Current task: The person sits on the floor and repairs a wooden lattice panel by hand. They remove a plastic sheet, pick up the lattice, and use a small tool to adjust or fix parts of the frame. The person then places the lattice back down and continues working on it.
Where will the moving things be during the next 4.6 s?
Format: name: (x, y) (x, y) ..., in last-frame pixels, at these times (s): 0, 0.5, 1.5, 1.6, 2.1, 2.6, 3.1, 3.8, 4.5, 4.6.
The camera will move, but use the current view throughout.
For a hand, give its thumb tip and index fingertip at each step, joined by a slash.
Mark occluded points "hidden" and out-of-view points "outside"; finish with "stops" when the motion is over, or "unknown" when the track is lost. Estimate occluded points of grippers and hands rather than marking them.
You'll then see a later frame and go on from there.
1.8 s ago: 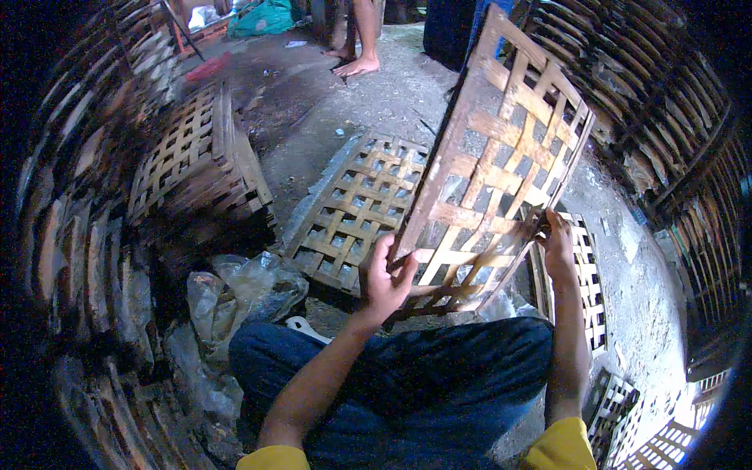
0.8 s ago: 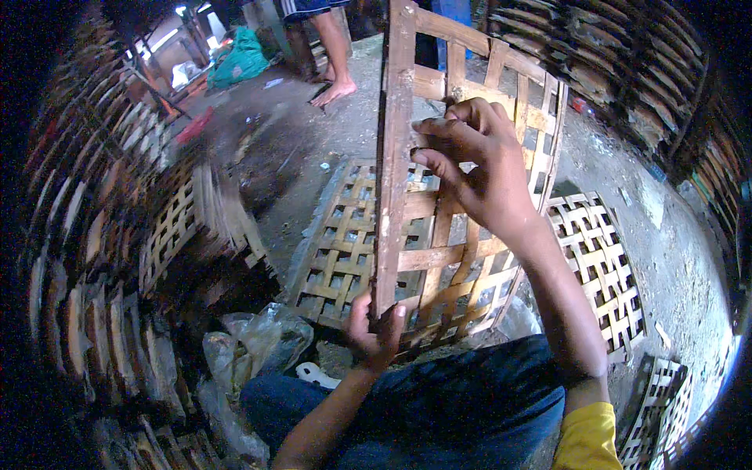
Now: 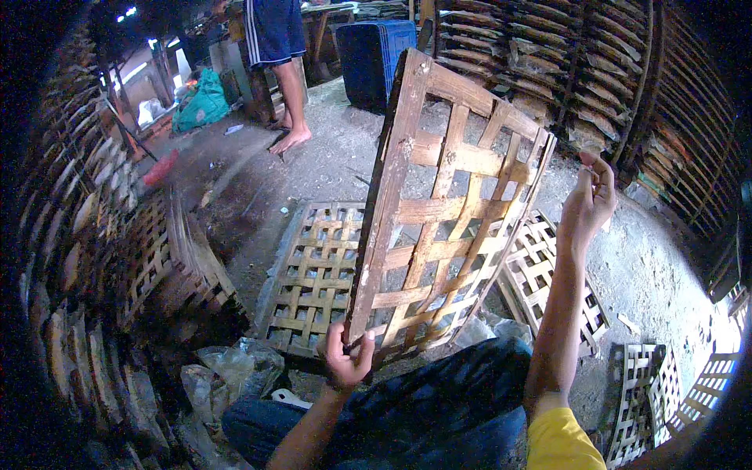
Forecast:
woven bamboo lattice panel: (452, 217) (445, 217) (462, 216) (463, 215) (421, 223) (408, 225) (412, 225) (432, 220) (453, 226) (456, 225)
left hand: (370, 332)/(353, 326) (370, 335)/(353, 334) (379, 337)/(363, 329) (378, 335)/(361, 328) (357, 327)/(343, 331) (346, 326)/(337, 327) (348, 325)/(337, 329) (356, 330)/(344, 329) (364, 335)/(351, 332) (364, 336)/(351, 331)
right hand: (578, 169)/(579, 152) (456, 174)/(468, 153) (473, 170)/(479, 164) (470, 172)/(478, 168) (509, 168)/(509, 167) (514, 172)/(516, 166) (520, 175)/(519, 172) (504, 176)/(512, 162) (519, 174)/(526, 172) (518, 176)/(524, 175)

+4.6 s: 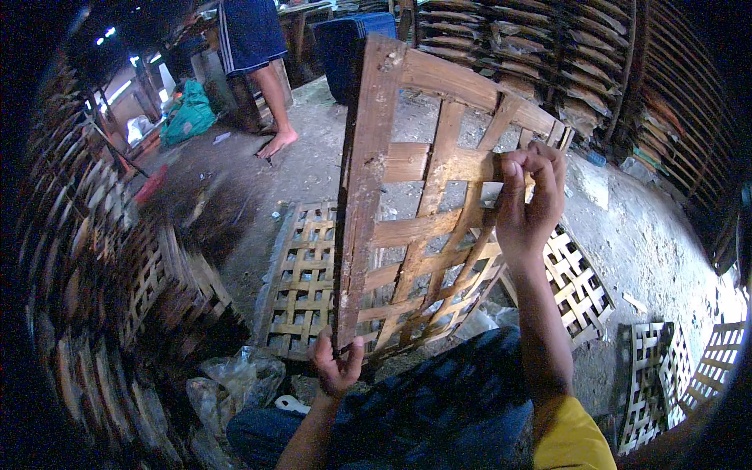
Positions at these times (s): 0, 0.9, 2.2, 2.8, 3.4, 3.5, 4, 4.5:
woven bamboo lattice panel: (444, 217) (422, 217) (434, 216) (436, 213) (424, 204) (425, 205) (424, 204) (432, 202)
right hand: (501, 162)/(508, 160) (508, 161)/(515, 164) (435, 200)/(446, 199) (454, 196)/(458, 194) (385, 260)/(408, 238) (387, 255)/(409, 239) (396, 236)/(409, 235) (400, 231)/(413, 236)

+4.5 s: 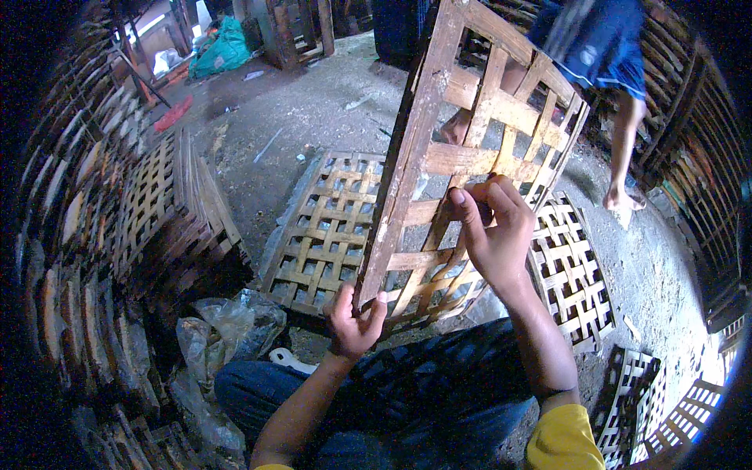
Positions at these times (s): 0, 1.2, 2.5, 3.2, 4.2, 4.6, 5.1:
woven bamboo lattice panel: (479, 174) (499, 180) (496, 179) (500, 178) (493, 205) (495, 202) (460, 180)
left hand: (381, 296)/(366, 295) (392, 297)/(377, 298) (399, 302)/(385, 302) (392, 300)/(380, 295) (384, 305)/(364, 298) (379, 301)/(360, 293) (371, 289)/(354, 289)
right hand: (454, 194)/(464, 202) (437, 226)/(441, 216) (420, 256)/(416, 246) (460, 208)/(471, 185) (477, 191)/(494, 179) (593, 164)/(590, 169) (511, 149)/(515, 129)

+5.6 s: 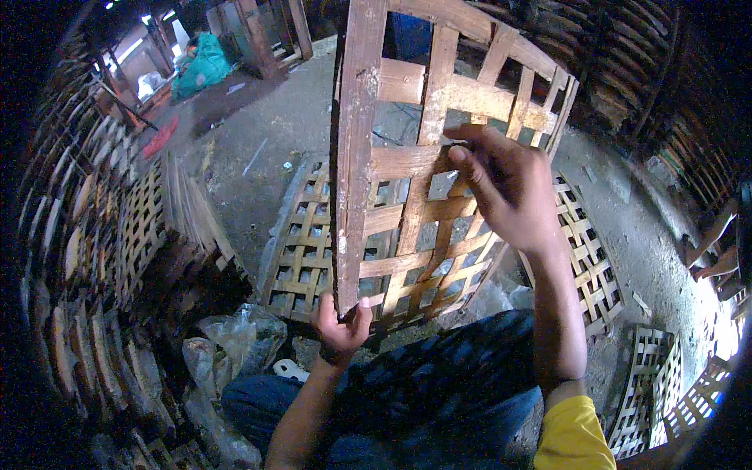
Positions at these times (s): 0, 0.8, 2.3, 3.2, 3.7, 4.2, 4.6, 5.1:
woven bamboo lattice panel: (441, 176) (472, 193) (427, 186) (412, 180) (410, 188) (406, 189) (411, 187) (415, 185)
left hand: (363, 299)/(346, 301) (375, 305)/(353, 302) (372, 292)/(357, 281) (346, 295)/(359, 291) (331, 306)/(362, 275) (334, 311)/(356, 267) (344, 305)/(356, 269) (348, 305)/(362, 271)
right hand: (458, 157)/(456, 139) (470, 171)/(476, 165) (385, 265)/(415, 237) (406, 229)/(412, 218) (370, 277)/(370, 269) (365, 313)/(378, 294) (371, 306)/(386, 297) (369, 314)/(373, 306)

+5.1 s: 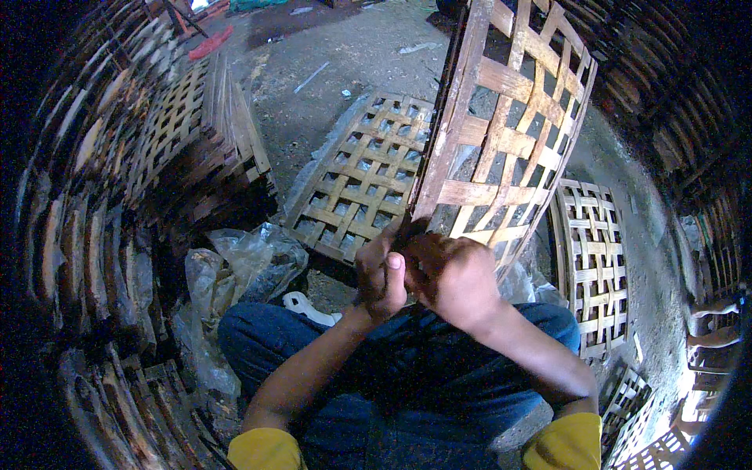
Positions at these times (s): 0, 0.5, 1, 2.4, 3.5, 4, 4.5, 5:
woven bamboo lattice panel: (501, 147) (507, 154) (515, 153) (490, 145) (463, 168) (455, 167) (453, 169) (448, 170)
left hand: (395, 252)/(414, 219) (393, 256)/(407, 221) (398, 258)/(412, 220) (382, 239)/(399, 212) (364, 231)/(381, 216) (360, 228)/(374, 209) (370, 226)/(381, 214) (363, 223)/(376, 217)
right hand: (412, 267)/(419, 260) (515, 197)/(521, 176) (438, 234)/(438, 222) (416, 266)/(422, 244) (562, 184)/(562, 191) (510, 222)/(513, 209) (507, 218)/(511, 212) (519, 198)/(522, 192)

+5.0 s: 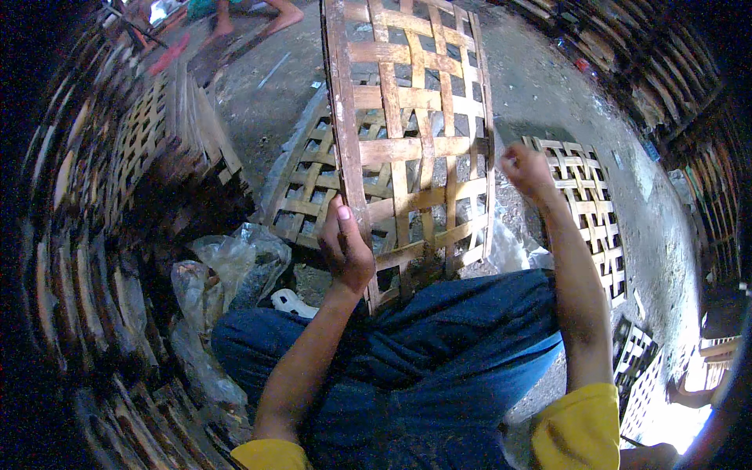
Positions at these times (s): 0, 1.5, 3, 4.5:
woven bamboo lattice panel: (421, 141) (469, 134) (467, 129) (506, 131)
left hand: (339, 207)/(353, 199) (356, 236)/(359, 207) (361, 229)/(362, 205) (395, 258)/(369, 225)
right hand: (502, 163)/(505, 156) (556, 112)/(557, 112) (542, 127)/(547, 121) (505, 131)/(514, 130)

